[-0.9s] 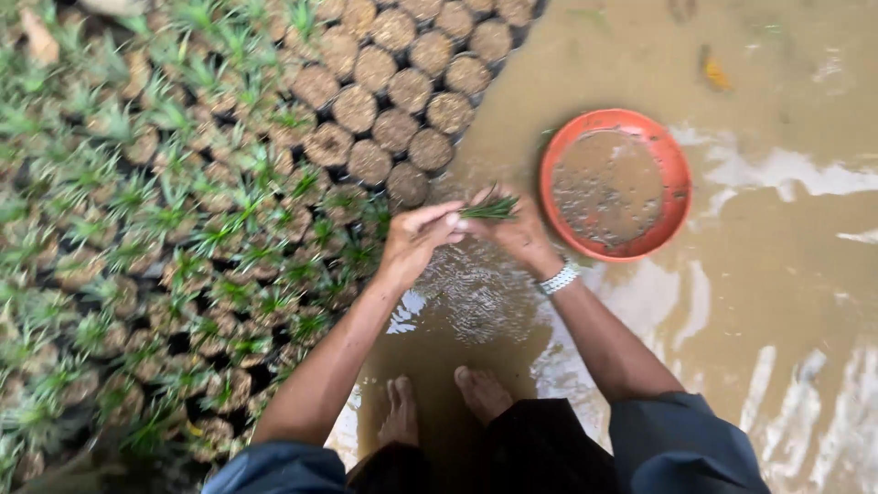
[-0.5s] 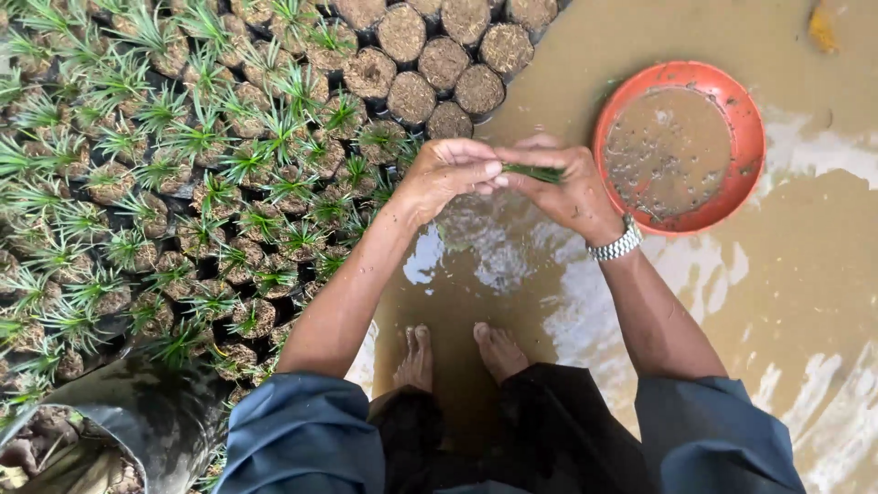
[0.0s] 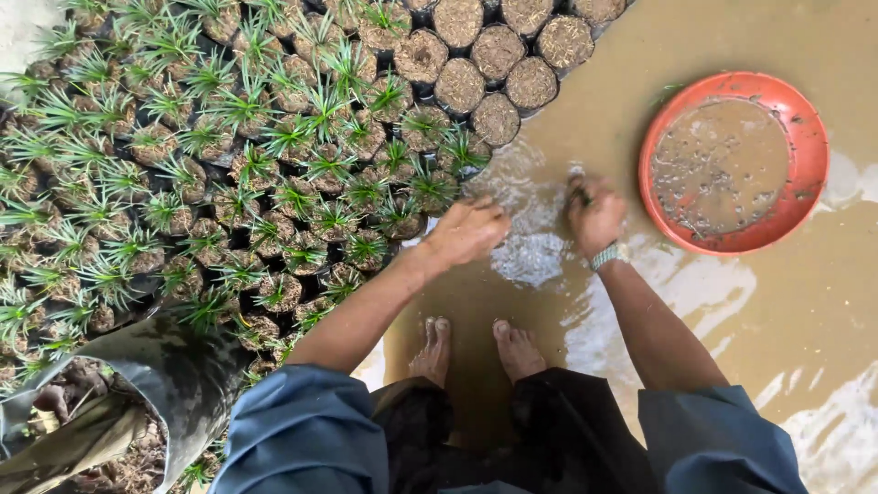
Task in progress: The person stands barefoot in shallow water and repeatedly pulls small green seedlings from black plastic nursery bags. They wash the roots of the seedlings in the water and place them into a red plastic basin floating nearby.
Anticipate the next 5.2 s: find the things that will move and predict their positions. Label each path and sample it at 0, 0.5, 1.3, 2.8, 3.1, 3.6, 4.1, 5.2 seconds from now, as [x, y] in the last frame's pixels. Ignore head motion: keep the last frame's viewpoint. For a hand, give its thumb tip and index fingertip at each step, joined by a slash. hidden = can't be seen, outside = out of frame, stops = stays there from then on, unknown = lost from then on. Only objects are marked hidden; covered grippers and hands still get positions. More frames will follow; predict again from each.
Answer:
small green seedling: [582, 196] [427, 35] [393, 61] [393, 61] [393, 61] [393, 61] [393, 61] hidden
left hand: [498, 232]/[497, 228] [437, 156]/[441, 163] [391, 107]/[369, 69] [477, 159]/[482, 137] [488, 283]/[498, 252] [516, 275]/[527, 234] [501, 225]/[502, 221] [529, 224]/[529, 211]
right hand: [571, 193]/[583, 191] [432, 44]/[424, 41] [420, 33]/[414, 10] [497, 35]/[481, 25] [566, 219]/[576, 181] [563, 234]/[579, 202] [568, 208]/[570, 211] [584, 238]/[571, 226]

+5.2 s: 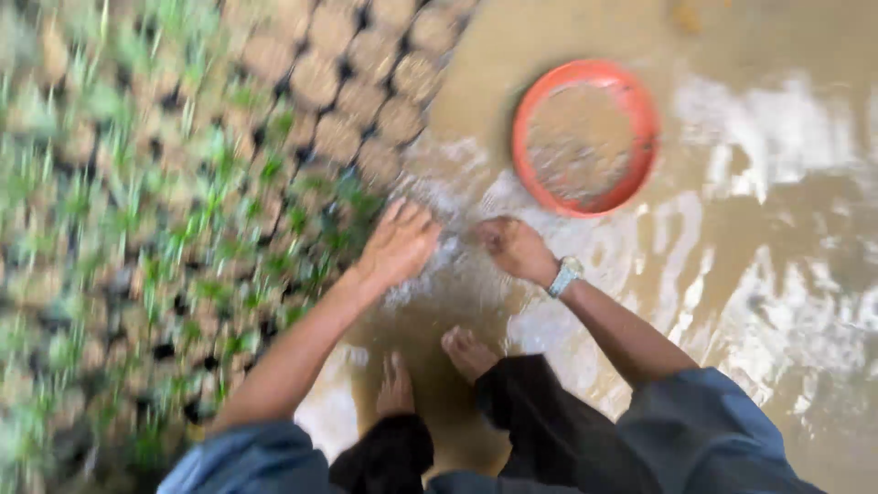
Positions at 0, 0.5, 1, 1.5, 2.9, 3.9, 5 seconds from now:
left hand: [436, 245]/[432, 235] [838, 269]/outside unknown
right hand: [488, 241]/[474, 234] outside unknown

